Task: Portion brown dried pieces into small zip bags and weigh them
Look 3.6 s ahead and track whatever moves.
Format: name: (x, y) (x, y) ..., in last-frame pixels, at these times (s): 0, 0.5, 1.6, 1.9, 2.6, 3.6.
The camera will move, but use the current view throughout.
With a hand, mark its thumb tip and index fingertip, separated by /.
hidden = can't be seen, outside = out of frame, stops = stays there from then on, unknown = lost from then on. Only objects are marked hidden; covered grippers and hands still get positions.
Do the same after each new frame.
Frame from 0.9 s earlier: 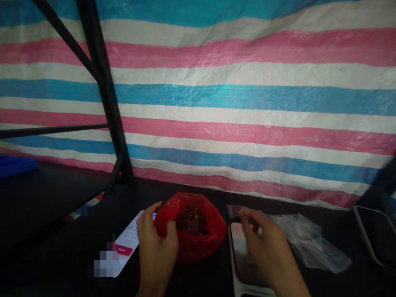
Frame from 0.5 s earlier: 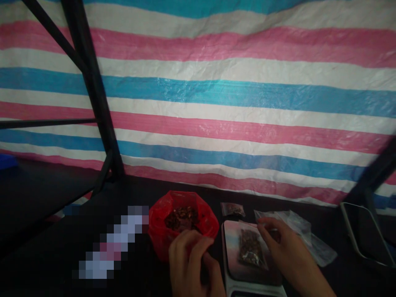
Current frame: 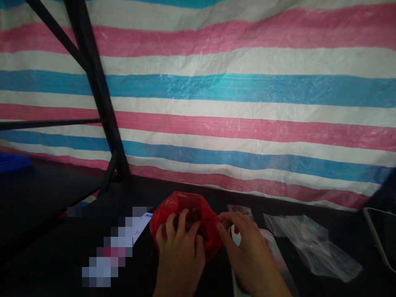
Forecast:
small clear zip bag filled with brown pieces: (262, 256) (262, 256) (248, 235) (226, 237) (218, 237) (235, 247)
left hand: (191, 232)/(199, 223) (199, 241)/(209, 225) (234, 247)/(241, 246) (234, 240)/(232, 260) (219, 241)/(220, 256) (237, 259)/(230, 265)
right hand: (220, 224)/(213, 223) (272, 228)/(268, 228) (257, 228)/(257, 238) (229, 255)/(233, 258) (221, 253)/(215, 243) (238, 232)/(244, 231)

